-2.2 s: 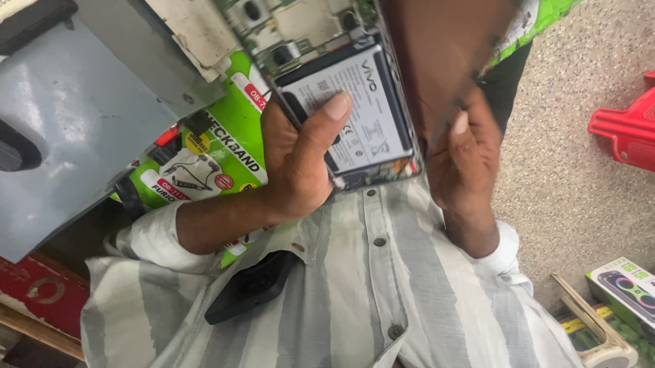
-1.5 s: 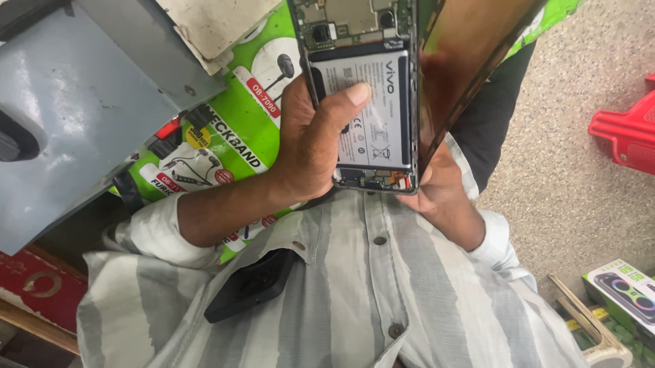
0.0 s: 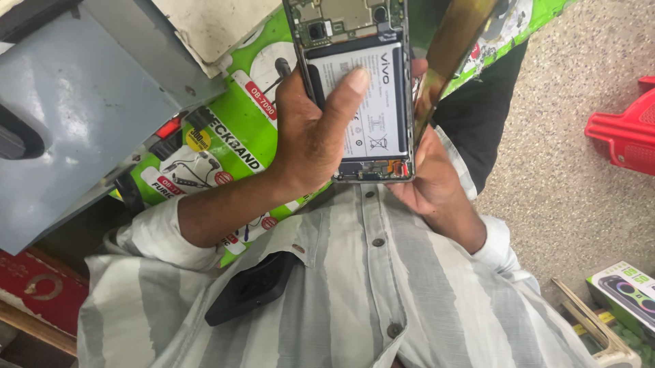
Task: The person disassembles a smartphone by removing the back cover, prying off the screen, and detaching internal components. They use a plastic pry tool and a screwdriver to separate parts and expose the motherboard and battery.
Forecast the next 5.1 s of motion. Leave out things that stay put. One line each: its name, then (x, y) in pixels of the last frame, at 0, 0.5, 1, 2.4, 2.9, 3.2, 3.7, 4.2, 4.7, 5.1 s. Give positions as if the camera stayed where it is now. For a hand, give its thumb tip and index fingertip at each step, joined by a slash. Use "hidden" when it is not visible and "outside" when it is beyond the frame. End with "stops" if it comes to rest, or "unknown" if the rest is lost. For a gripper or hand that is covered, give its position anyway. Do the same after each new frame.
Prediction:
opened smartphone body with battery: (354, 76) (339, 67) (325, 59) (317, 63) (315, 60) (316, 60) (320, 61) stops
copper-backed display panel: (450, 51) (430, 64) (443, 41) (373, 18) (375, 20) (376, 17) (370, 19) (384, 44) (490, 25) (528, 29)
phone motherboard: (344, 14) (321, 10) (301, 6) (291, 14) (271, 9) (275, 5) (280, 5) (294, 1) outside (295, 11)
left hand: (355, 82)/(385, 60) (339, 61)/(356, 58) (330, 47)/(350, 30) (330, 63)/(361, 50) (310, 47)/(342, 33) (311, 50)/(345, 38) (309, 56)/(345, 40) (327, 38)/(343, 47) (350, 55)/(356, 56) (357, 57)/(355, 52)
right hand: (409, 154)/(381, 101) (408, 128)/(414, 67) (410, 118)/(401, 76) (436, 118)/(437, 113) (407, 105)/(410, 93) (392, 136)/(410, 109) (393, 132)/(408, 131) (395, 142)/(405, 144) (569, 86)/(556, 94) (576, 47)/(602, 22)

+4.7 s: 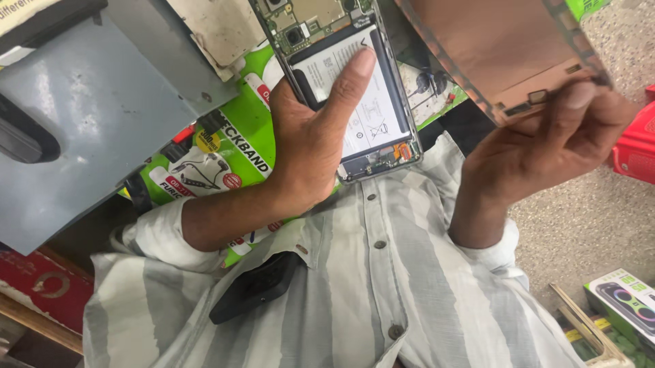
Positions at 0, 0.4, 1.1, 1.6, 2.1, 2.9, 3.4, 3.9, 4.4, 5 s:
opened smartphone body with battery: (338, 74) (335, 73) (318, 73) (326, 75) (330, 73) (360, 17) outside (347, 72) (349, 65) (378, 80)
copper-backed display panel: (501, 41) (536, 47) outside stops
phone motherboard: (315, 14) (309, 25) (276, 41) (284, 38) (299, 30) hidden hidden (326, 9) (328, 15) (385, 34)
left hand: (362, 69)/(367, 69) (369, 71)/(367, 65) (345, 63)/(340, 65) (347, 64)/(343, 60) (351, 69)/(346, 51) (362, 105)/(368, 99) (363, 100)/(362, 77) (372, 68)/(379, 55) (381, 72)/(384, 80) (406, 106)/(395, 77)
right hand: (579, 102)/(567, 110) (587, 63)/(614, 38) (443, 115)/(446, 113) (404, 127)/(408, 116) (411, 128)/(408, 104) (114, 90)/(101, 80) (172, 76)/(83, 64) (484, 98)/(452, 71) (436, 140)/(426, 119) (436, 121)/(432, 102)

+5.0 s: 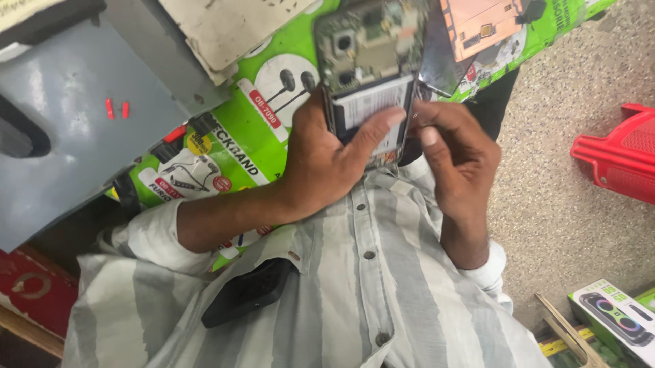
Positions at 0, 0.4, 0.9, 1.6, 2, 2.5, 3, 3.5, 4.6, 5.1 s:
opened smartphone body with battery: (368, 90) (406, 117) (408, 110) (412, 73) (425, 76) (491, 58) (497, 65) (445, 91) (411, 95) (387, 148)
phone motherboard: (375, 46) (422, 95) (429, 78) hidden hidden hidden hidden hidden hidden (409, 107)
left hand: (395, 116)/(385, 88) (416, 146)/(416, 106) (408, 141)/(405, 113) (400, 116)/(390, 82) (399, 113)/(401, 95) (418, 147)/(422, 92) (405, 146)/(423, 88) (407, 145)/(416, 96) (411, 147)/(384, 40) (373, 185)/(451, 109)
right hand: (424, 131)/(420, 111) (440, 112)/(447, 97) (440, 99)/(450, 97) (454, 97)/(435, 77) (441, 110)/(449, 72) (479, 111)/(497, 73) (475, 120)/(498, 84) (440, 142)/(449, 110) (409, 164)/(423, 129) (475, 133)/(496, 123)

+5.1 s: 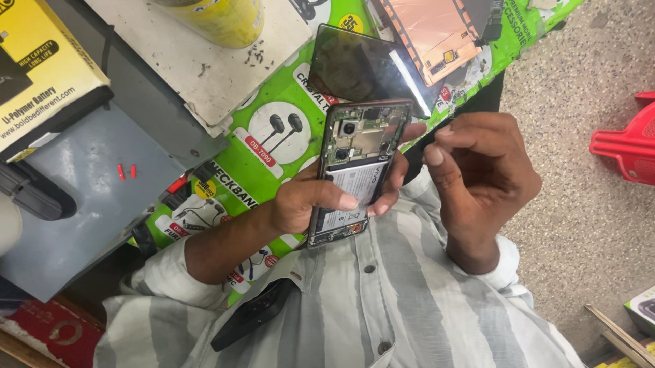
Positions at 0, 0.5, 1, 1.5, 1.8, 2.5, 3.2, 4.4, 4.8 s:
phone motherboard: (368, 135) (373, 137) (375, 136) (375, 131) (383, 139) (377, 132) stops
left hand: (343, 205)/(410, 131) (342, 207)/(409, 138) (347, 201)/(399, 150) (348, 201)/(403, 142) (349, 206)/(401, 157) (357, 193)/(388, 163) (363, 196)/(395, 172) (360, 196)/(397, 172) (357, 196)/(395, 163)
right hand: (433, 150)/(449, 138) (409, 157)/(495, 151) (391, 154)/(462, 145) (391, 155)/(443, 168) (394, 161)/(479, 142) (380, 154)/(437, 161) (386, 155)/(447, 108) (372, 168)/(383, 150) (372, 167)/(382, 159)

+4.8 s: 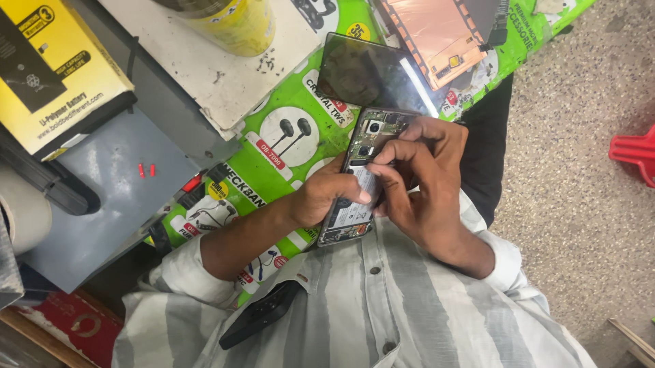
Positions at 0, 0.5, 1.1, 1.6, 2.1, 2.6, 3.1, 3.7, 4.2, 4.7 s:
opened smartphone body with battery: (361, 174) (366, 178) (372, 176) (370, 177) (373, 174) (368, 174) (371, 181) (347, 148) (344, 149) (349, 128)
phone motherboard: (381, 136) (378, 142) (386, 149) (384, 147) (390, 146) (385, 144) (393, 152) (374, 164) (373, 156) (358, 144)
left hand: (360, 197)/(397, 164) (347, 197)/(421, 157) (352, 208)/(419, 145) (357, 202)/(416, 145) (363, 204)/(407, 174) (368, 197)/(413, 152) (364, 194)/(406, 160) (339, 182)/(387, 102) (343, 178)/(384, 102) (361, 168)/(362, 90)
right hand: (374, 168)/(384, 160) (441, 142)/(445, 138) (447, 151)/(497, 140) (443, 153)/(528, 144) (439, 147)/(486, 184) (426, 142)/(465, 174) (440, 136)/(491, 142) (413, 163)/(429, 149) (402, 168)/(405, 165) (426, 143)/(440, 134)

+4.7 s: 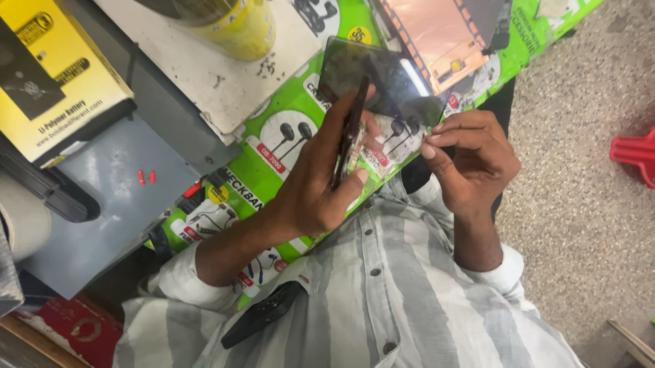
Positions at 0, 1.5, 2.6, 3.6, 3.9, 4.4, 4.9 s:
opened smartphone body with battery: (349, 133) (309, 155) (316, 157) (321, 159) (320, 159) (323, 165) (320, 166)
yellow cleaning brush: hidden hidden (380, 137) (380, 132) (458, 152) hidden hidden
left hand: (360, 172)/(362, 95) (323, 157)/(333, 101) (332, 153)/(336, 109) (338, 153)/(341, 109) (336, 153)/(341, 108) (336, 160)/(337, 124) (330, 163)/(330, 124)

